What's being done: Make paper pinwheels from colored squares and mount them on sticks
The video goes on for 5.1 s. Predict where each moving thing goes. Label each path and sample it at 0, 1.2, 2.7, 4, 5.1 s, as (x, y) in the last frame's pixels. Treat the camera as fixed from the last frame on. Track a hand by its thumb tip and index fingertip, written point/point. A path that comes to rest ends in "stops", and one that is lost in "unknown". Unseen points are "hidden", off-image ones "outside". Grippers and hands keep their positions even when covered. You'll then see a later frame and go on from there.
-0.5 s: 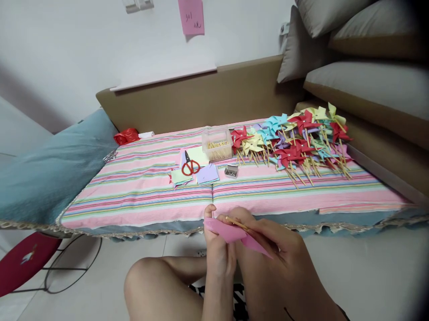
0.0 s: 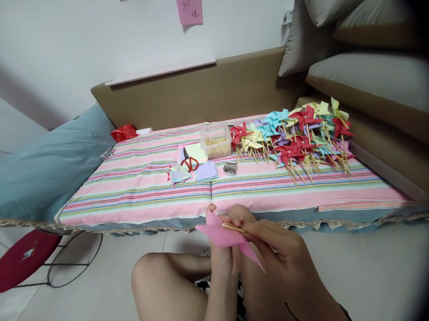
pink paper pinwheel: (226, 236) (224, 218) (220, 225) stops
left hand: (222, 222)/(213, 210) (222, 215)/(206, 211) (221, 226)/(198, 213) (223, 224)/(198, 223) (223, 224)/(198, 221)
right hand: (248, 235)/(235, 232) (245, 234)/(243, 231) (246, 244)/(240, 241) (233, 229)/(244, 235) (236, 229)/(242, 231)

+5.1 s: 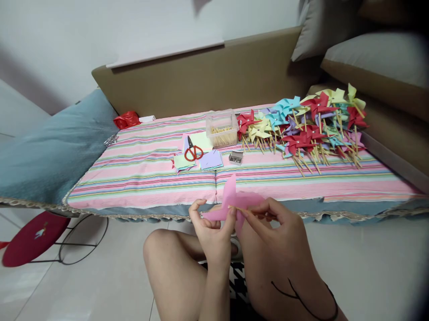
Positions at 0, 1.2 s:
pink paper pinwheel: (231, 205) (209, 205)
thin wooden stick: (253, 212) (238, 209)
left hand: (233, 205)/(206, 203) (206, 200)/(189, 198)
right hand: (245, 211)/(251, 214) (261, 216)/(256, 222)

